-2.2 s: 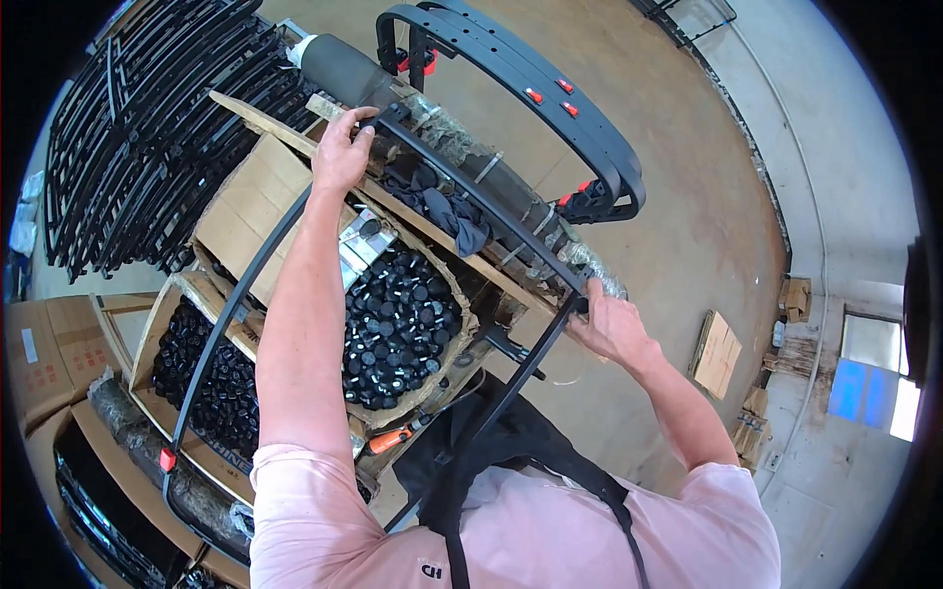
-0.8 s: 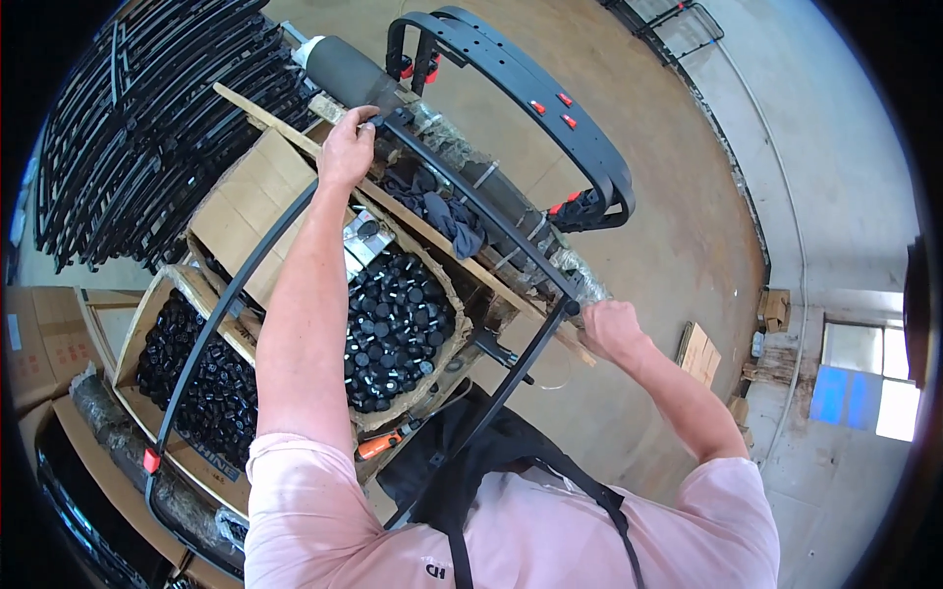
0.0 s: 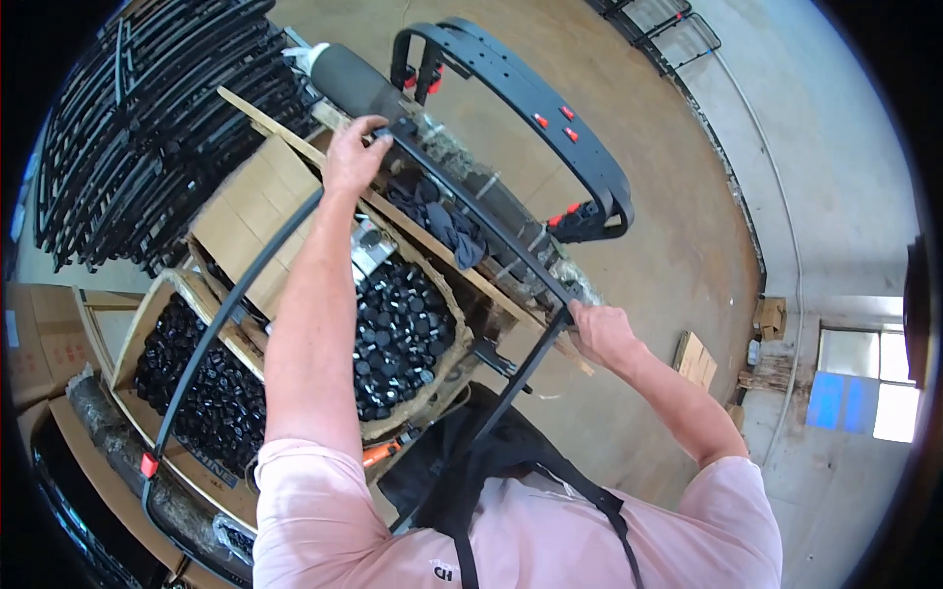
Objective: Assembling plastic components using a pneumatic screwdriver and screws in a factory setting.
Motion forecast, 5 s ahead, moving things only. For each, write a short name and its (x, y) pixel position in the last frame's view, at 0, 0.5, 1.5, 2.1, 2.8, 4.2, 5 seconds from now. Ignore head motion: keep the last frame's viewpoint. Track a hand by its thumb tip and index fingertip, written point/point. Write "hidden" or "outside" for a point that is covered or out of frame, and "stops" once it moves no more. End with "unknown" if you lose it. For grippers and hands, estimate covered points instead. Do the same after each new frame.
left hand: (388, 142)/(385, 124) (400, 150)/(386, 118) (405, 142)/(364, 110) (327, 137)/(294, 124) (387, 141)/(384, 138) outside outside
right hand: (577, 330)/(587, 325) (567, 319)/(588, 318) (566, 313)/(586, 326) (565, 312)/(583, 328) (563, 328)/(581, 319) (560, 309)/(581, 301) (526, 428)/(552, 436)

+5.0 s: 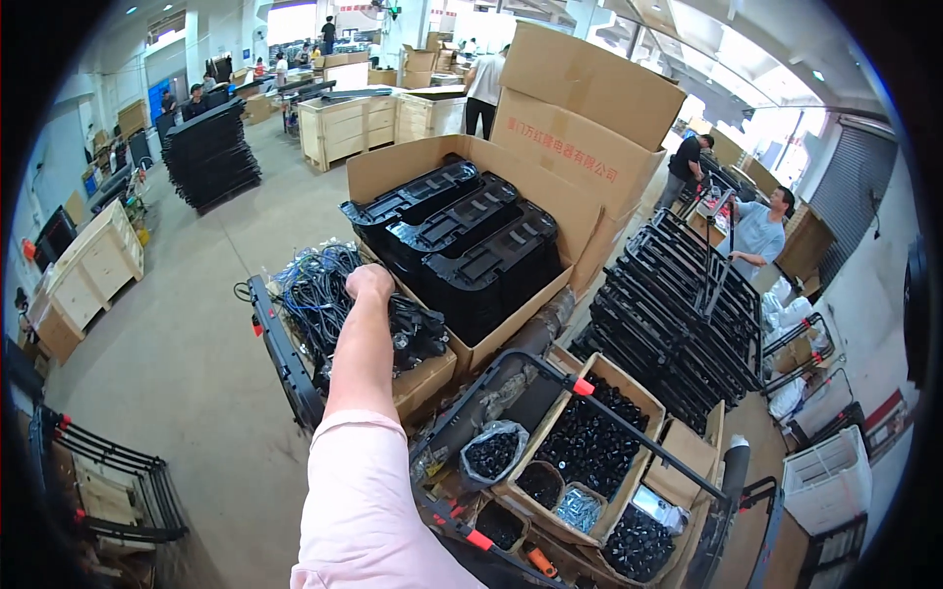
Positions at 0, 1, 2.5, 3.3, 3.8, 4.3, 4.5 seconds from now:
black power cord with coloured wire ends: (374, 292) (406, 354) (495, 530) outside outside outside outside
left hand: (389, 280)/(382, 282) (399, 332)/(416, 358) (475, 568)/(470, 582) (371, 544)/(376, 517) (420, 566)/(437, 560) (429, 587)/outside (441, 575)/(450, 576)
right hand: outside (579, 580)/(584, 573) (609, 406)/(596, 418) outside outside outside outside

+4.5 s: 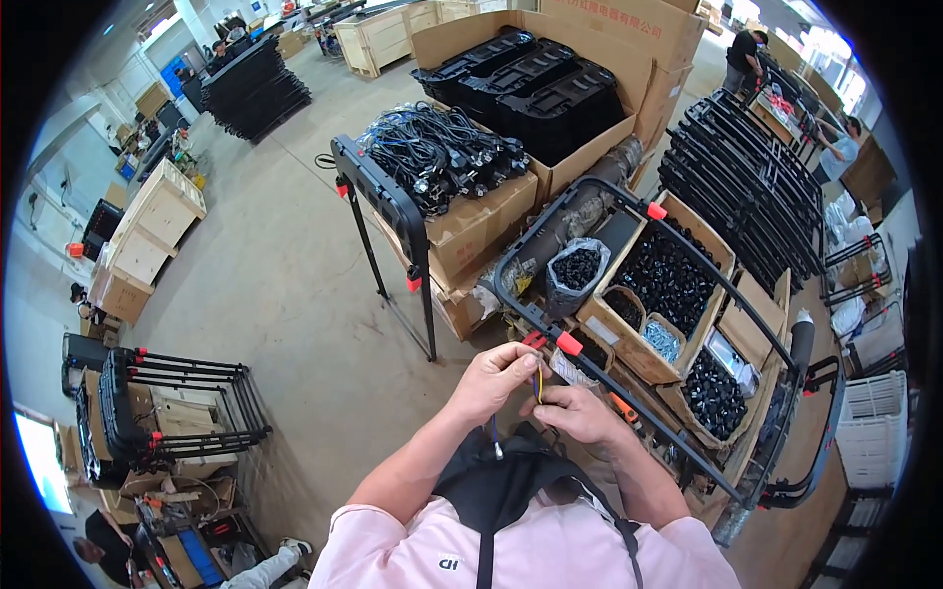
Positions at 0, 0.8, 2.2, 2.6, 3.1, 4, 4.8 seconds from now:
black power cord with coloured wire ends: (541, 412) (508, 380) (498, 357) stops
left hand: (533, 359)/(542, 365) (511, 335)/(515, 338) (508, 327)/(507, 336) (510, 323)/(510, 332) (510, 324)/(506, 333) (510, 324)/(515, 329) (494, 371)/(494, 371)
right hand: (538, 415)/(527, 419) (517, 365)/(526, 365) (506, 347)/(497, 357) (504, 344)/(495, 353) (504, 342)/(495, 353) (505, 340)/(497, 347) (519, 322)/(506, 327)

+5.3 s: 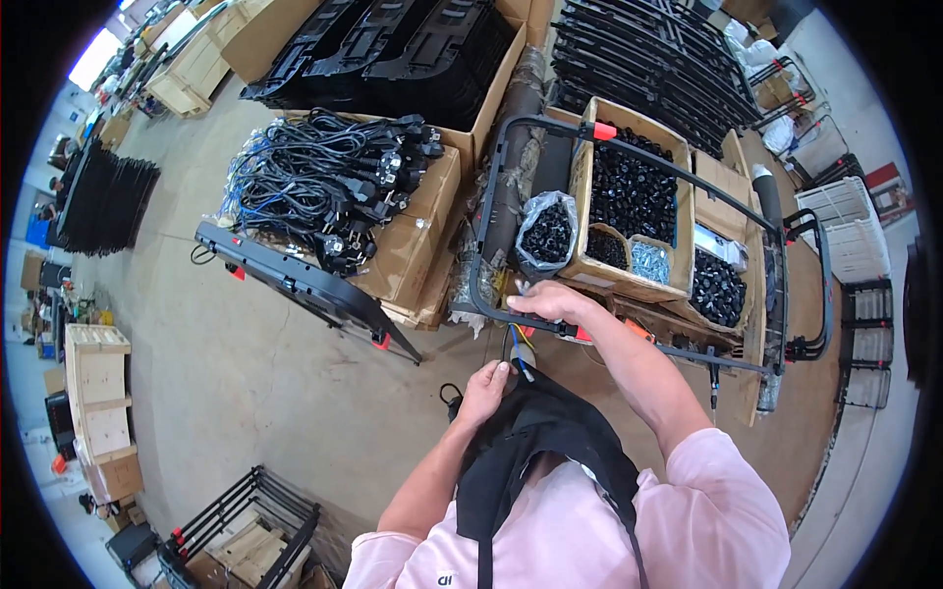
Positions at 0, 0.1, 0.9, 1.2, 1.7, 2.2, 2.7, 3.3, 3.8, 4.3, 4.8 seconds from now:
black power cord with coloured wire ends: (507, 348) (506, 346) (498, 328) (504, 322) (499, 309) (501, 301) (499, 302) (499, 297) (501, 293) (503, 292) (505, 306)
small black plastic cord clip: hidden hidden hidden hidden hidden hidden hidden hidden (550, 223) (579, 231) (553, 365)
left hand: (505, 365)/(511, 376) (506, 366)/(514, 376) (496, 346)/(502, 345) (501, 345)/(510, 345) (502, 335)/(510, 337) (501, 328)/(505, 332) stops
right hand: (512, 300)/(525, 313) (502, 301)/(509, 313) (519, 250)/(511, 265) (514, 243)/(510, 258) (517, 228)/(515, 221) (494, 264)/(502, 268) (491, 256)/(494, 239) (530, 238)/(529, 235) (549, 228)/(556, 226) (581, 233)/(576, 231) (561, 359)/(554, 357)

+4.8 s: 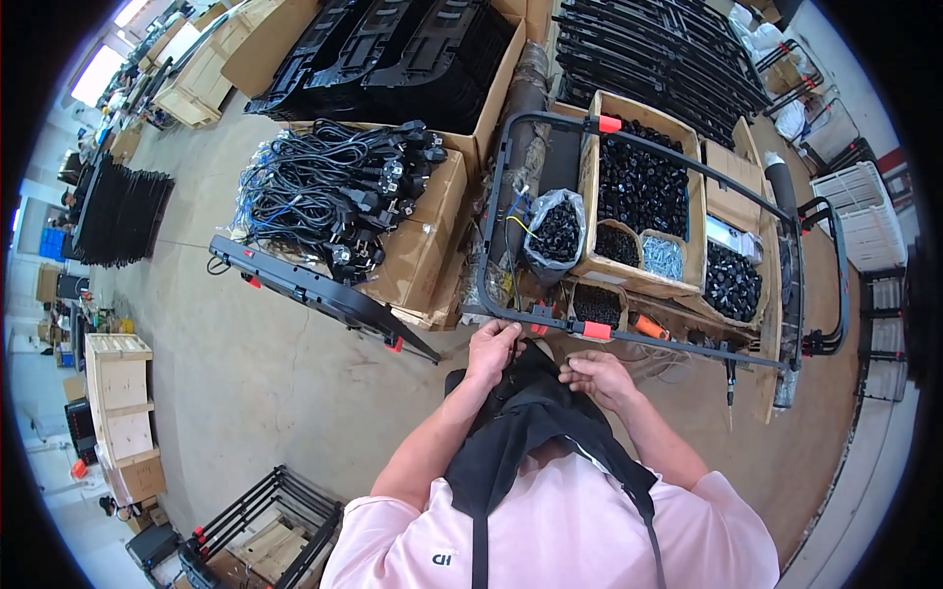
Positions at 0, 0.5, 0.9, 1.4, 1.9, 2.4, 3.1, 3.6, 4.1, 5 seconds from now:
black power cord with coloured wire ends: (516, 306) (514, 325) (516, 329) (511, 332) (501, 332) (505, 331) (503, 332) (515, 335) (504, 346) (515, 337)
red-handled pliers: (541, 320) (541, 320) (541, 320) (541, 320) (541, 320) (541, 320) (541, 320) (541, 320) (539, 329) (523, 372)
small black plastic cord clip: (564, 364) (520, 330) (520, 328) (513, 328) (497, 329) (506, 330) (501, 330) (512, 341) (498, 356) (514, 345)
left hand: (516, 325)/(517, 329) (513, 322)/(513, 326) (514, 324)/(519, 333) (512, 342)/(517, 349) (506, 341)/(507, 333) (509, 341)/(512, 330) (507, 340)/(512, 339) (506, 349)/(509, 353) (512, 356)/(516, 363) (511, 345)/(517, 351)
right hand: (573, 358)/(566, 355) (521, 327)/(514, 326) (520, 326)/(512, 326) (523, 335)/(518, 321) (514, 327)/(502, 322) (516, 330)/(514, 320) (514, 336)/(508, 330) (536, 365)/(553, 341) (542, 318)/(548, 324) (529, 398)/(542, 365)

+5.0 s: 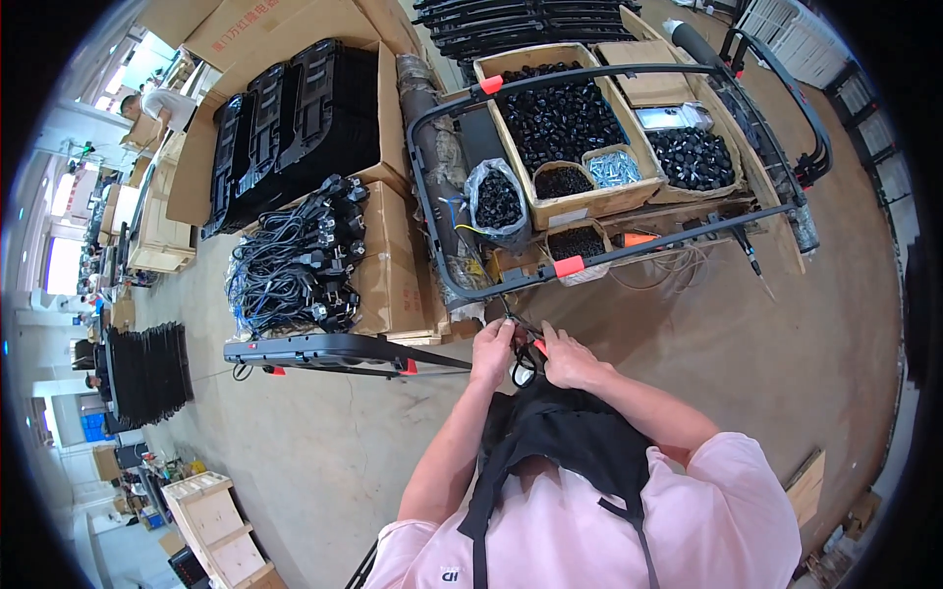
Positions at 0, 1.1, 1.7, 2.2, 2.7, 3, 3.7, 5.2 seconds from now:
black power cord with coloured wire ends: (510, 312) (510, 304) (488, 300) (487, 305) (498, 311) (497, 307) (494, 298) (496, 276)
red-handled pliers: (533, 340) (526, 346) (507, 340) (509, 330) (517, 335) (527, 336) (529, 274) (529, 274)
left hand: (509, 321)/(519, 324) (506, 295)/(514, 307) (493, 260)/(476, 260) (500, 254)/(487, 261) (499, 251)/(487, 260) (497, 251)/(486, 261) (489, 259)/(478, 273) (318, 147)/(309, 143)
right hand: (549, 361)/(549, 325) (531, 373)/(540, 317) (513, 360)/(512, 312) (510, 354)/(510, 310) (513, 361)/(516, 313) (541, 358)/(541, 351) (519, 316)/(528, 315) (574, 268)/(566, 263)

